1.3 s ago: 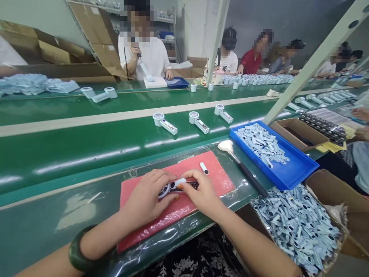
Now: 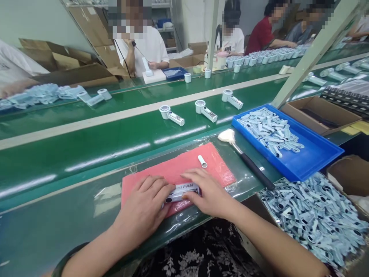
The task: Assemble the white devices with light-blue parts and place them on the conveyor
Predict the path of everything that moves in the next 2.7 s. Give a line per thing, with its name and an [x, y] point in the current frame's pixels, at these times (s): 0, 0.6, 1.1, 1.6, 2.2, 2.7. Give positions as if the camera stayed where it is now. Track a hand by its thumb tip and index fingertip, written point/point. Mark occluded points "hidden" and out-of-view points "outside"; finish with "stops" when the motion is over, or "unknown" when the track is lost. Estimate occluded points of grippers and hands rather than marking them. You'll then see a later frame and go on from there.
white handheld fan device: [176, 192] [138, 124] [150, 122] stops
white handheld fan device: hidden hidden outside [39, 188] [166, 192] [155, 192]
light-blue cover piece: [202, 162] [181, 164] hidden hidden [185, 169] [166, 185]
left hand: [168, 198]/[174, 189] [125, 128]/[139, 122] outside unknown
right hand: [184, 191]/[179, 175] [180, 164]/[175, 162] unknown

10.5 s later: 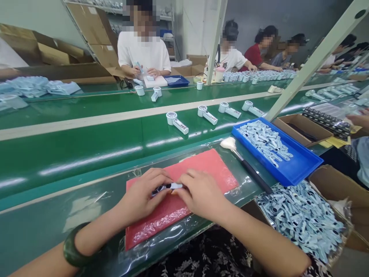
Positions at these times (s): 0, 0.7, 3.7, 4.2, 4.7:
white handheld fan device: [163, 189] [172, 200] [191, 115] stops
light-blue cover piece: [174, 185] [177, 198] hidden hidden hidden
left hand: [169, 187]/[174, 185] [173, 206]/[179, 197] unknown
right hand: [177, 188]/[179, 188] [177, 205]/[172, 191] unknown

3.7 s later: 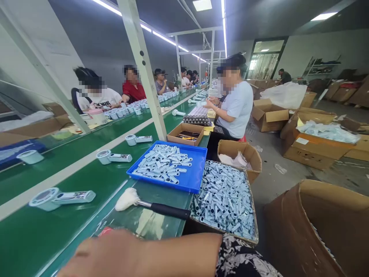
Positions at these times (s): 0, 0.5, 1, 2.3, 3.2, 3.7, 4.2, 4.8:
light-blue cover piece: hidden hidden [127, 216] outside hidden hidden outside outside

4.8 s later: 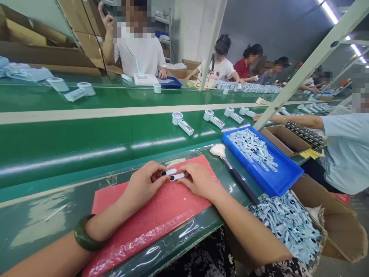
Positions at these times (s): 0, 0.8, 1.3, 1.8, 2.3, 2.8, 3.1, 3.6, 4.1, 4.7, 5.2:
white handheld fan device: hidden hidden hidden hidden outside outside [61, 200] [152, 205] [154, 205] [166, 219] [168, 217]
light-blue cover piece: [177, 177] [176, 177] [177, 176] [180, 170] [178, 178] [179, 171] [180, 167] [166, 194] [165, 199] [169, 213] [167, 218]
light-blue cover piece: [169, 172] [173, 172] [174, 169] [180, 158] stops
left hand: [168, 175]/[168, 173] [165, 177]/[172, 174] [164, 177]/[172, 169] [168, 183]/[178, 172] [138, 178]/[145, 160] unknown
right hand: [177, 180]/[176, 175] [177, 178]/[174, 170] [179, 177]/[177, 167] [183, 173]/[181, 164] [182, 177]/[179, 174] [183, 172]/[182, 171] [186, 168]/[183, 165] [173, 194]/[172, 194] [169, 198]/[172, 200] [167, 219]/[162, 203] [173, 198]/[170, 185]

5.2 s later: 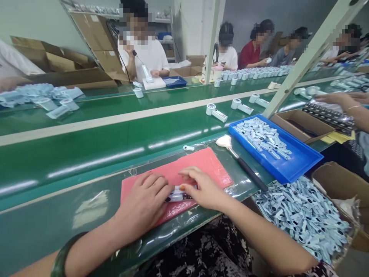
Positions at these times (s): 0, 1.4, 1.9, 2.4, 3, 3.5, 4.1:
white handheld fan device: [175, 195] [182, 119] stops
white handheld fan device: hidden hidden hidden [183, 175] [166, 179] [173, 185] [173, 188]
light-blue cover piece: [189, 148] [172, 178] [183, 170] [195, 162] [174, 178] [173, 186] [176, 187]
right hand: [181, 183]/[178, 173] [166, 189]/[172, 176] unknown

